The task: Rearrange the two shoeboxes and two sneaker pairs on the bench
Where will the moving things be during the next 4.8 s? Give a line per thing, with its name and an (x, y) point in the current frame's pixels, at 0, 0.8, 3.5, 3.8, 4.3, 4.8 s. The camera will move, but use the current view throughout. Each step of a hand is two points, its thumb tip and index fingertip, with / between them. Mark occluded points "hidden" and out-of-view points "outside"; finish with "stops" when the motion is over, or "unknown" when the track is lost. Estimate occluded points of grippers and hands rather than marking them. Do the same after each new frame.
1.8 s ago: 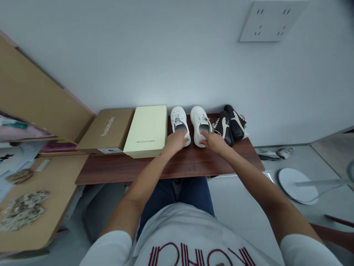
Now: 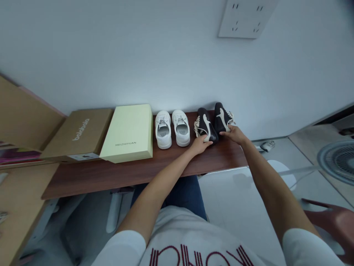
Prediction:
brown shoebox: (80, 134) (80, 134) (78, 134) (61, 148) (75, 141) (75, 141)
pale yellow shoebox: (129, 132) (129, 132) (129, 132) (129, 132) (132, 134) (117, 138)
black sneaker with cream stripe: (223, 120) (217, 118) (216, 124) stops
left hand: (212, 143)/(211, 141) (211, 139)/(211, 136) (29, 145)/(32, 139) (100, 156)/(106, 147) (102, 159)/(109, 149) (135, 165)/(118, 145)
right hand: (218, 133)/(221, 132) (220, 137)/(220, 132) (71, 153)/(91, 145) (87, 178)/(92, 178) (151, 154)/(156, 150) (148, 153)/(141, 151)

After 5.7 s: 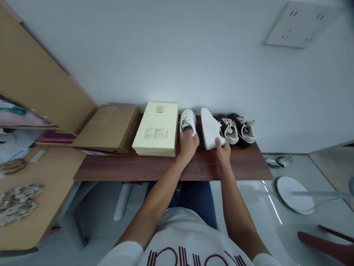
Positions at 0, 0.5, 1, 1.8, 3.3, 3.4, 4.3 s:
brown shoebox: (107, 129) (107, 129) (107, 129) (107, 129) (110, 129) (110, 129) (91, 121)
white sneaker: (189, 126) (192, 133) stops
left hand: (195, 134)/(194, 134) (230, 151)/(227, 138) (237, 138)/(236, 136) (112, 178)/(105, 174) (68, 139)/(93, 137) (68, 138)/(94, 137) (51, 127)/(61, 122)
right hand: (215, 137)/(216, 140) (243, 139)/(249, 137) (260, 136)/(259, 138) (199, 175)/(204, 165) (113, 138)/(134, 128) (114, 138)/(132, 127) (110, 137)/(128, 132)

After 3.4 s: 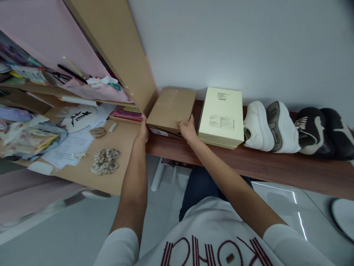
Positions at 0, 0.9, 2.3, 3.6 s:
brown shoebox: (172, 111) (163, 101) (167, 100) (172, 104)
left hand: (142, 114)/(154, 116) (141, 102)/(141, 99) (143, 100)/(146, 96) (152, 110)/(151, 109)
right hand: (177, 120)/(190, 111) (176, 119)/(184, 116) (167, 106)/(178, 97) (178, 112)/(186, 113)

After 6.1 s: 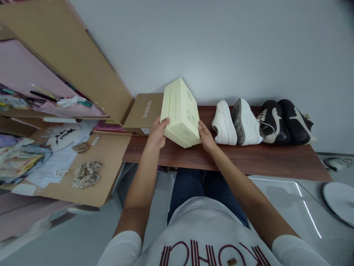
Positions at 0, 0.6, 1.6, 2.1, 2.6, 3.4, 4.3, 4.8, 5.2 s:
pale yellow shoebox: (181, 113) (184, 112) (198, 112) (189, 115) (186, 118) (183, 117) stops
white sneaker: (224, 124) (224, 124) (224, 124) (224, 124) (224, 124) (224, 124) (223, 122) (226, 121) (218, 117)
left hand: (170, 118)/(169, 116) (174, 117)/(179, 113) (183, 127)/(186, 131) (169, 123)/(164, 119) (167, 125)/(166, 121) (164, 126)/(163, 120) (224, 139)/(216, 130) (230, 141)/(224, 136) (226, 135)/(222, 131)
right hand: (199, 125)/(199, 121) (193, 118)/(195, 108) (216, 119)/(214, 110) (212, 124)/(204, 123) (203, 130)/(197, 131) unknown

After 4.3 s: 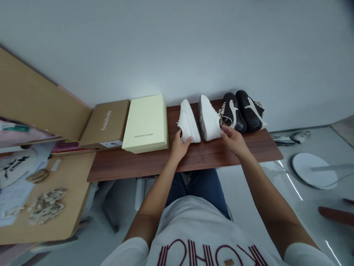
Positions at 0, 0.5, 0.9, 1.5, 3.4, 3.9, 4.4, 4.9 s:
white sneaker: (188, 122) (190, 121) (181, 118) (178, 119) (182, 122) stops
white sneaker: (210, 119) (209, 118) (206, 117) (199, 117) (202, 118) stops
black sneaker with cream stripe: (232, 112) (232, 112) (232, 112) (232, 112) (232, 113) (224, 108) (224, 112) (222, 110)
black sneaker with cream stripe: (251, 111) (251, 111) (251, 111) (251, 111) hidden (245, 105) (242, 109) (241, 108)
left hand: (190, 138)/(183, 131) (196, 140)/(191, 135) (191, 135)/(188, 131) (186, 136)/(185, 131) (234, 134)/(227, 133) (231, 130)/(231, 126) (229, 130)/(230, 127) (229, 127)/(230, 122)
right hand: (218, 132)/(219, 127) (212, 135)/(213, 132) (211, 132)/(210, 125) (199, 131)/(200, 128) unknown

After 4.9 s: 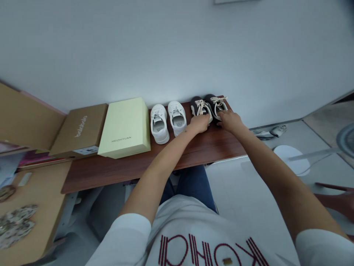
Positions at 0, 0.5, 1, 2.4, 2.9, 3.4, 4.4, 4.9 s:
pale yellow shoebox: (125, 128) (125, 128) (125, 128) (125, 128) (125, 128) (125, 128) (132, 134) (122, 133)
black sneaker with cream stripe: (201, 110) (200, 112) (195, 114) (200, 110) (209, 113) (208, 117) stops
black sneaker with cream stripe: (217, 107) (216, 108) (211, 110) (216, 107) (220, 109) (223, 111) stops
left hand: (208, 126)/(209, 121) (198, 129)/(200, 121) (156, 187)/(160, 192) (213, 127)/(211, 120) (218, 132)/(210, 120) (114, 163)/(104, 161) (116, 151)/(118, 145) (42, 166)/(55, 160)
right hand: (219, 124)/(218, 118) (213, 123)/(213, 117) (185, 167)/(183, 166) (217, 119)/(223, 115) unknown

